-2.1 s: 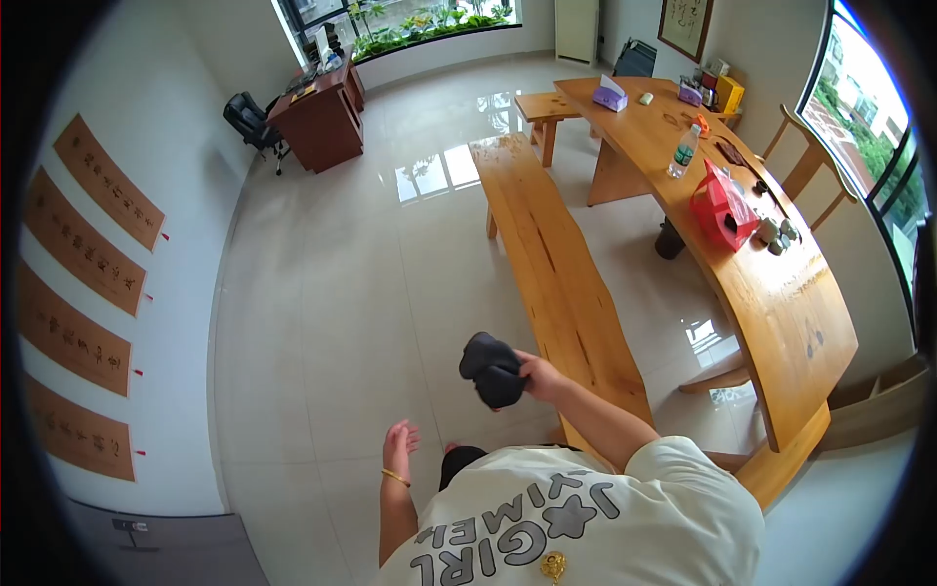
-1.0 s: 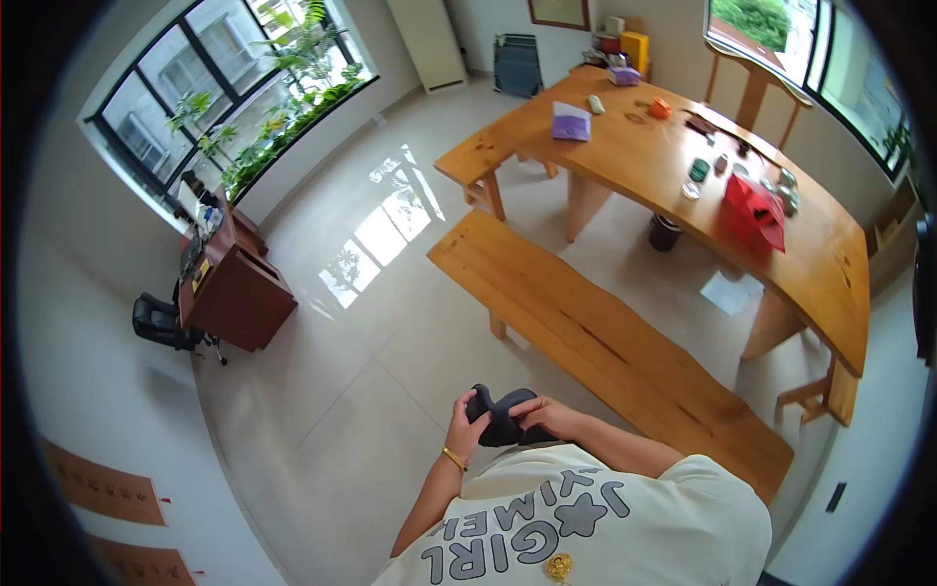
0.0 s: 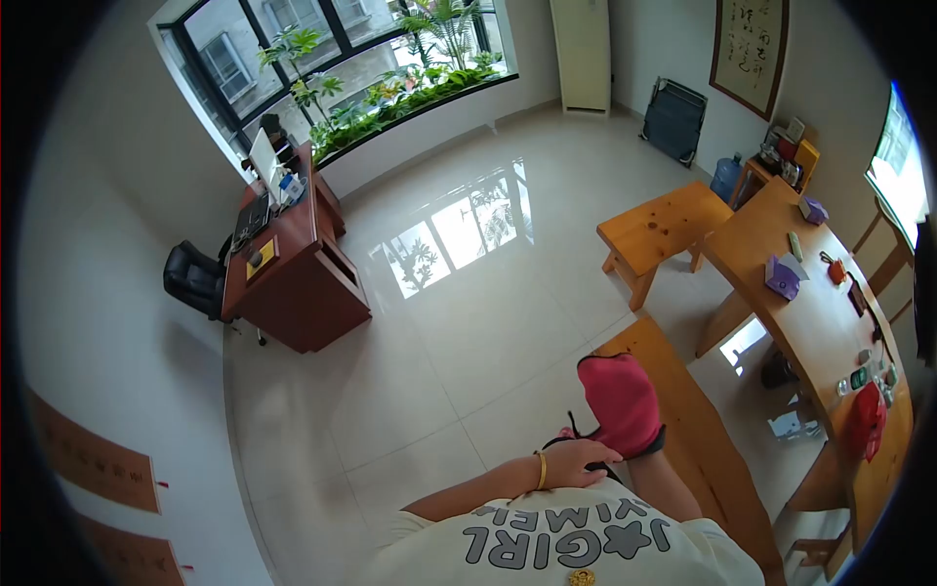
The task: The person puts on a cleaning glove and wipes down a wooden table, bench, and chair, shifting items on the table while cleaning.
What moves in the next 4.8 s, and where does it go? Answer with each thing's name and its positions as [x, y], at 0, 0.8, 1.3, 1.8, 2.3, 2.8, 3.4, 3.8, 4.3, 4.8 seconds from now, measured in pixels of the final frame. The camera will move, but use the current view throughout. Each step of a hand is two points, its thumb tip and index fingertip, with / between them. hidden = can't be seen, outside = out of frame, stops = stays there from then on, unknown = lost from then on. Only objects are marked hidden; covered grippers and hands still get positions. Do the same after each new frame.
black and pink cleaning cloth: [622, 403] [643, 240] [669, 258] [695, 303] [784, 318] [813, 310] [795, 287] [730, 225] [766, 270] [820, 302]
purple tissue pack: [783, 277] [783, 277] [783, 277] [783, 277] [783, 277] [753, 232] [726, 206] [698, 199] [714, 183] [772, 224]
left hand: [600, 477]/[621, 456] [468, 330]/[465, 334] [526, 196]/[525, 201] [625, 224]/[633, 221] [741, 209]/[755, 204] [758, 245]/[770, 245] [731, 218]/[736, 220] [707, 196]/[711, 195] [721, 190]/[726, 190] [781, 247]/[789, 248]
right hand: [602, 398]/[603, 385] [639, 233]/[638, 233] [674, 251]/[672, 255] [700, 296]/[699, 300] [780, 318]/[789, 313] [813, 303]/[825, 309] [789, 276]/[800, 279] [713, 213]/[722, 209] [764, 265]/[783, 269] [823, 297]/[836, 306]

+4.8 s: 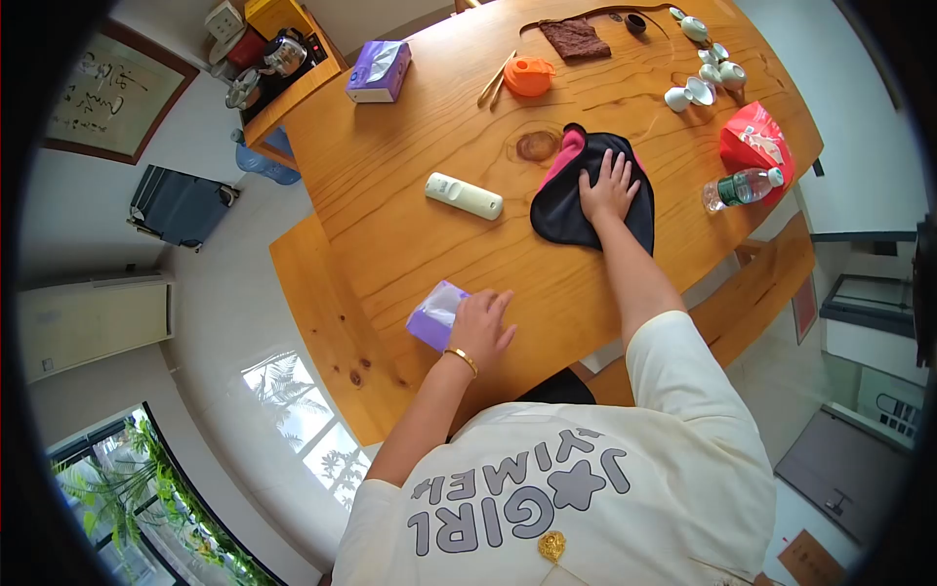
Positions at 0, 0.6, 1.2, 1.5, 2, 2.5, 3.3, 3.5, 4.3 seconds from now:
black and pink cleaning cloth: [590, 188] [602, 157] [358, 185] [361, 241] [490, 240] [642, 161] [567, 334] [645, 269] [684, 257]
purple tissue pack: [441, 315] [463, 316] [451, 322] [425, 361] [396, 306] [436, 220] stops
white remote control: [464, 195] [470, 202] [476, 349] [432, 380] [398, 334] [455, 230] [477, 330] [478, 321] [479, 305]
left hand: [503, 323]/[511, 302] [462, 216]/[463, 190] [475, 374]/[458, 345] [440, 393]/[415, 375] [412, 344]/[389, 325] [458, 250]/[446, 216] [478, 348]/[471, 304] [477, 340]/[467, 299] [756, 214]/[757, 159]
right hand: [584, 172]/[612, 150] [570, 151]/[598, 124] [321, 213]/[321, 176] [340, 287]/[319, 261] [482, 265]/[463, 225] [633, 159]/[648, 136] [568, 361]/[561, 322] [639, 288]/[652, 250] [673, 278]/[664, 245]

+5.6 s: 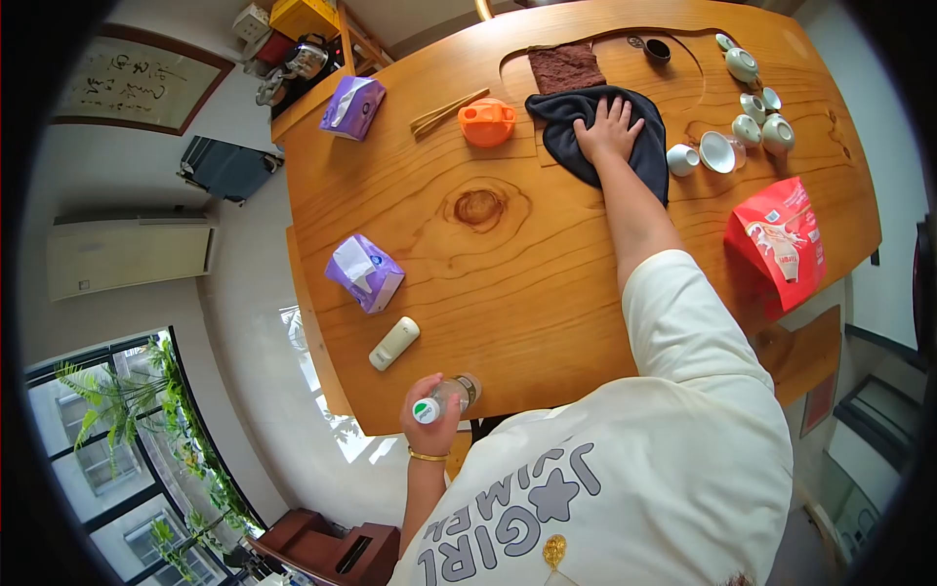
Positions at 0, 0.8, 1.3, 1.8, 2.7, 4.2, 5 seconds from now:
black and pink cleaning cloth: [600, 138] [669, 249] [702, 242] [711, 319] [797, 266] [795, 251] [787, 269]
water bottle with green label: [447, 398] [457, 276] [450, 282] [584, 226] stops
red printed bag: [777, 243] [777, 243] [777, 243] [777, 243] [763, 306] [591, 304] [633, 311]
left hand: [454, 396]/[439, 380] [478, 290]/[436, 245] [456, 294]/[397, 276] [750, 257]/[763, 232] [760, 336]/[766, 328] [626, 353]/[597, 342] [640, 374]/[640, 354]
right hand: [581, 119]/[606, 95] [653, 264]/[677, 230] [674, 251]/[702, 225] [695, 350]/[704, 314] [790, 277]/[808, 254] [779, 252]/[797, 237] [779, 274]/[799, 257]

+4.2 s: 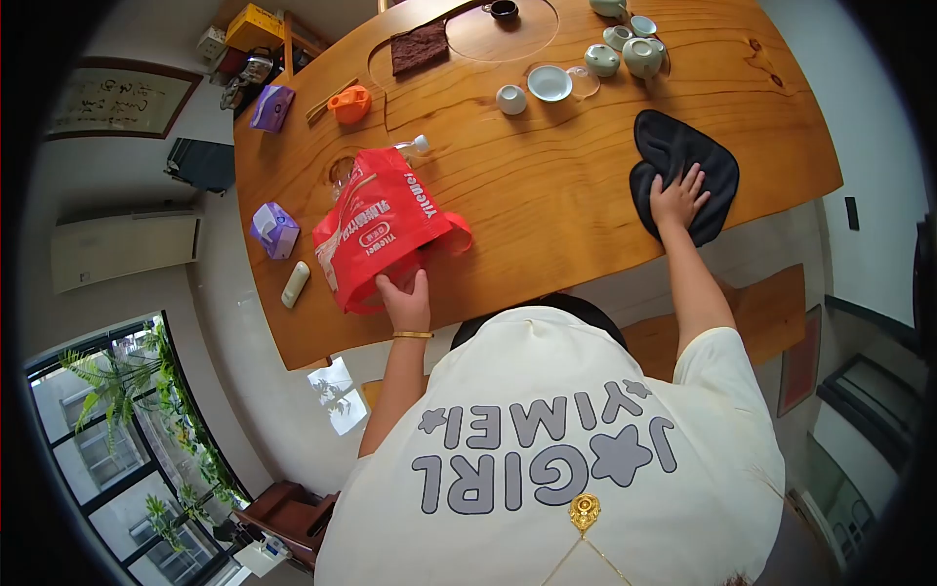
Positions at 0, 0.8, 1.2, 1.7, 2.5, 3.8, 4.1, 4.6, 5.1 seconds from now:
black and pink cleaning cloth: [682, 176] [672, 196] [551, 234] [677, 170] [778, 122] [823, 150] [809, 106] [718, 8] [776, 85]
water bottle with green label: [366, 163] [366, 163] [366, 163] [366, 163] [404, 149] [610, 146] [717, 110] [695, 145] [666, 149]
red printed bag: [384, 227] [388, 223] [388, 223] [371, 252] [368, 260] stops
left hand: [417, 269]/[391, 259] [423, 285]/[425, 268] [423, 291]/[425, 279] [454, 269]/[450, 257] [416, 159]/[409, 147] [558, 146]/[539, 148] [692, 131]/[671, 122] [680, 170]/[661, 166] [640, 162]/[623, 162]
right hand: [659, 178]/[683, 161] [661, 202]/[688, 182] [509, 268]/[520, 230] [666, 181]/[689, 154] [770, 119]/[785, 112] [817, 147]/[831, 153] [802, 84]/[819, 96] [682, 15]/outside [774, 116]/[766, 87]

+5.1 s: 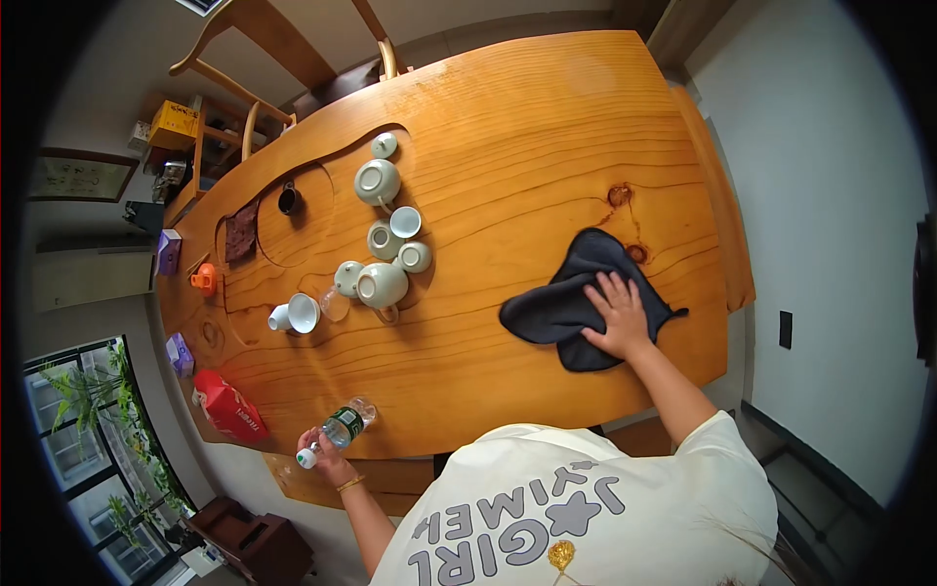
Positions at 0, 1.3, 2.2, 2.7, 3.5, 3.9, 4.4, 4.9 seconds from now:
black and pink cleaning cloth: [589, 302] [553, 72] [554, 328] [349, 454] outside stops
water bottle with green label: [340, 429] [328, 436] [324, 452] [259, 504] [276, 572] [250, 579] hidden hidden
left hand: [320, 434]/[310, 431] [294, 442]/[296, 441] [344, 444]/[316, 434] [283, 489]/[261, 479] [307, 562]/[304, 538] [270, 574]/[255, 554] unknown
right hand: [588, 329]/[590, 286] [529, 62]/[545, 39] [534, 333]/[548, 302] [366, 434]/[367, 412] [278, 558]/[275, 552] [284, 472]/[290, 458] [559, 365]/[571, 370] [559, 372]/[571, 377]

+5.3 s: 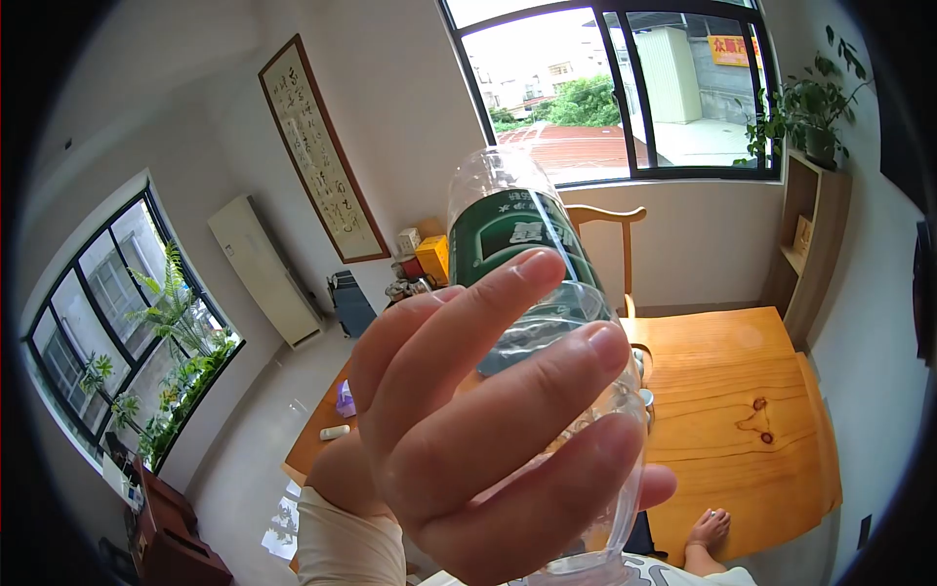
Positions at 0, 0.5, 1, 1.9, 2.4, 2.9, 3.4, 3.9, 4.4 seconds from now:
water bottle with green label: [542, 337] [468, 353] [398, 353] [241, 359] outside [598, 571] [599, 581] [615, 567] [614, 548]
left hand: [670, 487]/[703, 397] [625, 508]/[569, 396] [595, 544]/[455, 445] unknown

